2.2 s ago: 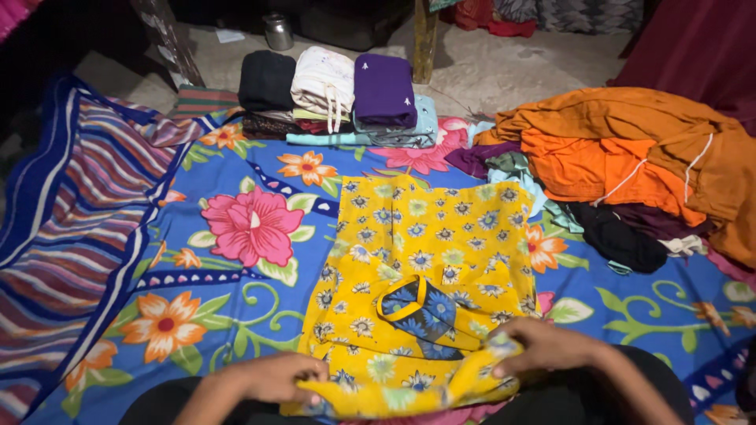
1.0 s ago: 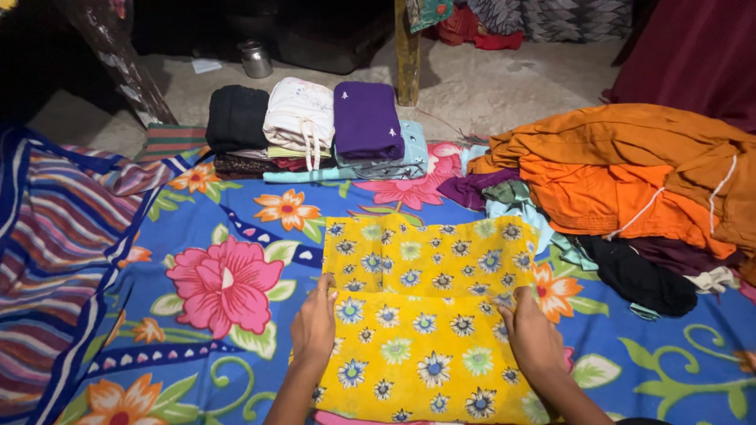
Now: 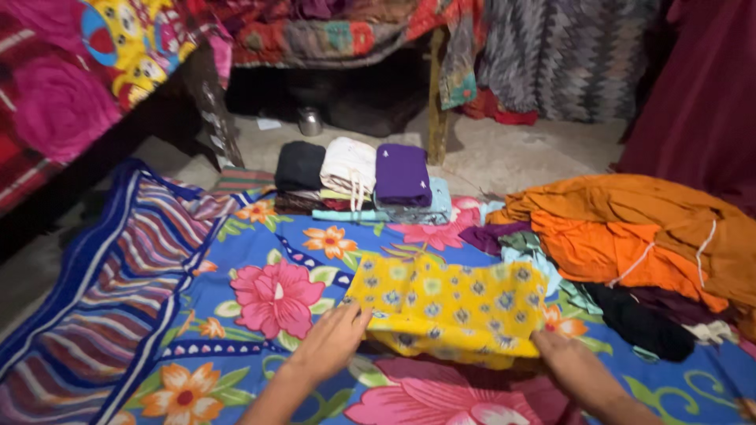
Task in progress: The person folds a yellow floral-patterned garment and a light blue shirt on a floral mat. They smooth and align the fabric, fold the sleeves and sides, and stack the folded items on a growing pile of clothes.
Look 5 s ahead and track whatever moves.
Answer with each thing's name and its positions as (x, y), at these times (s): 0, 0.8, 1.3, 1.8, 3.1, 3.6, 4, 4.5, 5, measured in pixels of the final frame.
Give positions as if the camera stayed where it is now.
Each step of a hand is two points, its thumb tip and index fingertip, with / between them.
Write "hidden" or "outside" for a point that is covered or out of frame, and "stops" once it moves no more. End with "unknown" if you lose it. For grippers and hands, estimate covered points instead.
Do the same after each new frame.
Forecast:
yellow floral garment: (449, 307) (422, 284) (394, 221) (383, 332) (390, 319) (397, 313) (391, 321) (391, 314) (388, 298)
left hand: (351, 334)/(363, 315) (276, 216)/(283, 197) (265, 175)/(290, 154) (268, 388)/(300, 361) (313, 288)/(305, 281) (379, 309)/(375, 285) (326, 321)/(323, 295) (330, 353)/(332, 327) (321, 314)/(330, 303)
right hand: (545, 359)/(537, 346) (516, 229)/(512, 223) (500, 180)/(500, 164) (503, 353)/(486, 336) (456, 285)/(466, 268) (384, 311)/(385, 288) (465, 317)/(467, 293) (463, 346)/(452, 319) (459, 317)/(459, 299)

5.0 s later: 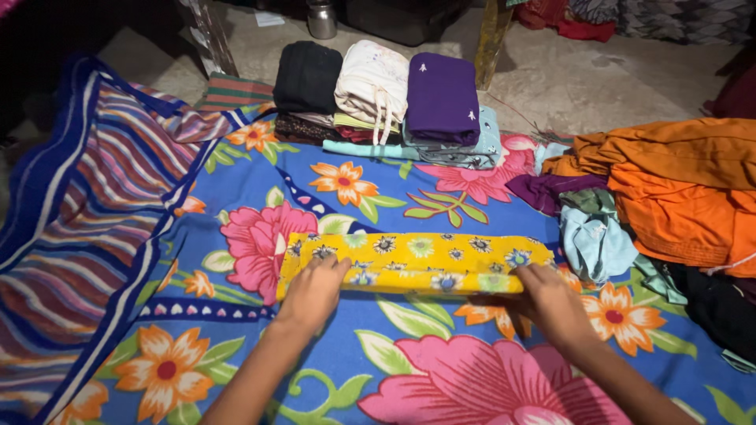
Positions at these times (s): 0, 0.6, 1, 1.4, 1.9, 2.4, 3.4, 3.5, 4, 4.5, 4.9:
yellow floral garment: (419, 266) (442, 361) (435, 351) (425, 319) (432, 323) (420, 334) (437, 331) (473, 329) (490, 325) stops
left hand: (330, 279)/(342, 264) (316, 306)/(334, 291) (331, 300)/(330, 288) (316, 265)/(304, 258) (326, 319)/(295, 289) (321, 322)/(316, 287) (342, 328)/(340, 273) (380, 326)/(379, 273) (415, 308)/(418, 285) (426, 335)/(400, 288) (411, 309)/(392, 303)
right hand: (513, 299)/(516, 276) (588, 320)/(585, 318) (533, 297)/(529, 292) (514, 262)/(508, 249) (423, 339)/(421, 305) (441, 318)/(450, 289) (454, 313)/(429, 297) (484, 320)/(453, 305) (490, 331)/(486, 302) (435, 300)/(443, 274) (509, 317)/(497, 296)

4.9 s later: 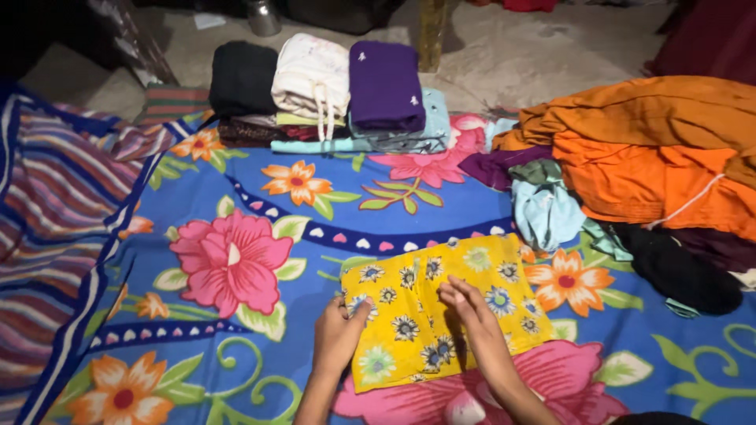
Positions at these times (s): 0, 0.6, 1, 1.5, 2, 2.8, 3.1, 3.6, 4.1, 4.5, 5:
yellow floral garment: (443, 312) (488, 297) (489, 292) (502, 289) (497, 298) (468, 258) (426, 222) (410, 143) (385, 93) (389, 82) (391, 83)
left hand: (369, 304)/(353, 299) (496, 271)/(475, 261) (502, 271)/(498, 244) (519, 304)/(505, 259) (489, 290)/(459, 251) (432, 271)/(450, 252) (370, 215)/(378, 201) (387, 154)/(368, 109) (385, 99)/(374, 76) (389, 95)/(377, 71) (467, 113)/(459, 58)
right hand: (462, 299)/(451, 280) (522, 268)/(500, 282) (510, 300)/(515, 279) (541, 290)/(544, 248) (520, 283)/(554, 265) (529, 271)/(497, 261) (457, 233)/(436, 218) (421, 134)/(464, 103) (407, 92)/(419, 54) (393, 94)/(393, 78) (565, 90)/(553, 85)

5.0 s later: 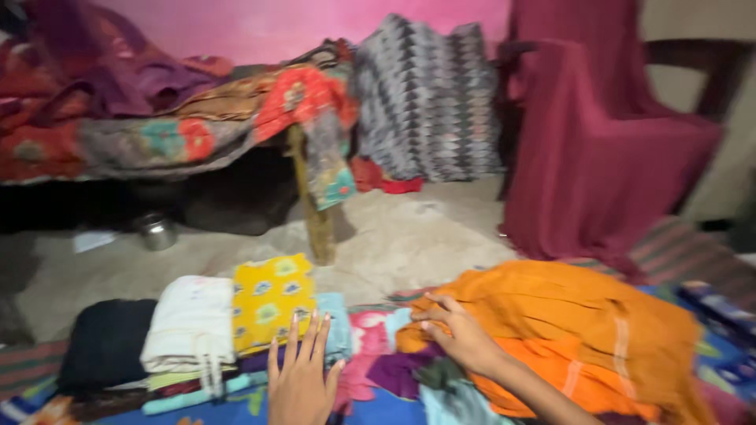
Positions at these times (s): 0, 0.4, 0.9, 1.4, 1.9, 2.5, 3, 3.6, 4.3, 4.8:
light blue shirt: (455, 407) (455, 407) (455, 407) (464, 419) (507, 413) (589, 388) (575, 255) outside outside outside
left hand: (342, 360)/(325, 312) (498, 402)/(478, 344) (518, 414)/(508, 357) outside/(448, 393) (495, 372)/(489, 389) (535, 310)/(532, 300) (502, 237)/(495, 211) unknown
right hand: (423, 327)/(414, 318) (598, 372)/(590, 354) (624, 382)/(623, 354) (566, 414)/(552, 392) outside/(523, 373) (623, 305)/(603, 267) outside (621, 420)/(530, 333) (483, 400)/(442, 344) outside

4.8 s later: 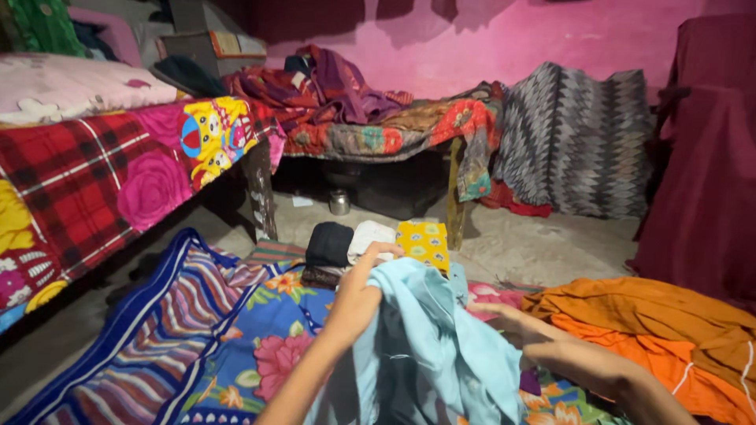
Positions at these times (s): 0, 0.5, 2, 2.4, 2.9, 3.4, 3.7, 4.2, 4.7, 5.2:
light blue shirt: (425, 348) (432, 363) (435, 412) outside outside outside outside outside outside outside
left hand: (382, 279)/(398, 253) (380, 313)/(412, 282) (392, 358)/(372, 349) (425, 423)/(404, 401) outside/(402, 414) outside outside/(374, 417) (355, 387)/(350, 378) (409, 413)/(404, 398) (398, 402)/(393, 387)
right hand: (523, 362)/(469, 317) (483, 308)/(480, 315) (487, 344)/(491, 338) outside (427, 423)/(438, 395) (417, 402)/(421, 402) outside/(400, 419) outside outside outside

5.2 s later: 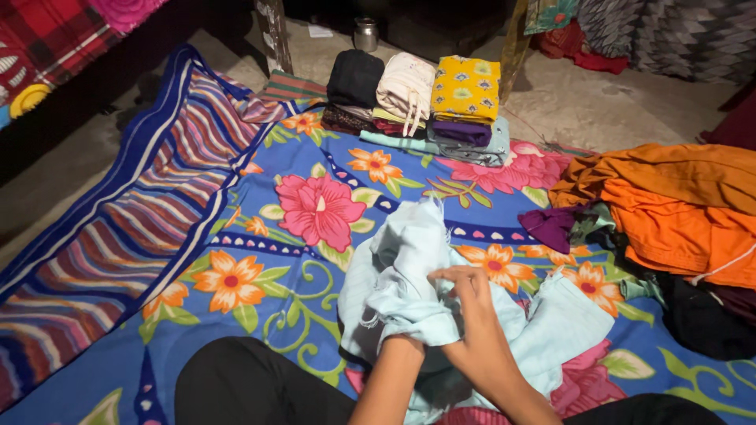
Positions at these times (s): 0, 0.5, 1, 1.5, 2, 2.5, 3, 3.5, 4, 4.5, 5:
light blue shirt: (443, 305) (452, 307) (452, 305) (448, 309) (445, 308) (459, 309) (459, 292) (453, 298) (459, 318) (445, 289) (452, 268)
left hand: (436, 254)/(429, 240) (447, 250)/(440, 232) (448, 271)/(443, 251) (446, 276)/(440, 254) (452, 260)/(444, 234) (465, 275)/(459, 244) (308, 247)/(326, 237) (247, 215)/(225, 216) (477, 300)/(460, 228) (420, 201)/(412, 179) (400, 176)/(403, 157)
right hand: (437, 323)/(436, 290) (439, 310)/(446, 287) (444, 318)/(436, 295) (443, 314)/(449, 285) (444, 328)/(428, 300) (528, 254)/(521, 247) (584, 258)/(581, 253) (559, 274)/(566, 288) (482, 271)/(475, 268) (495, 307)/(506, 309) (512, 274)/(504, 260)

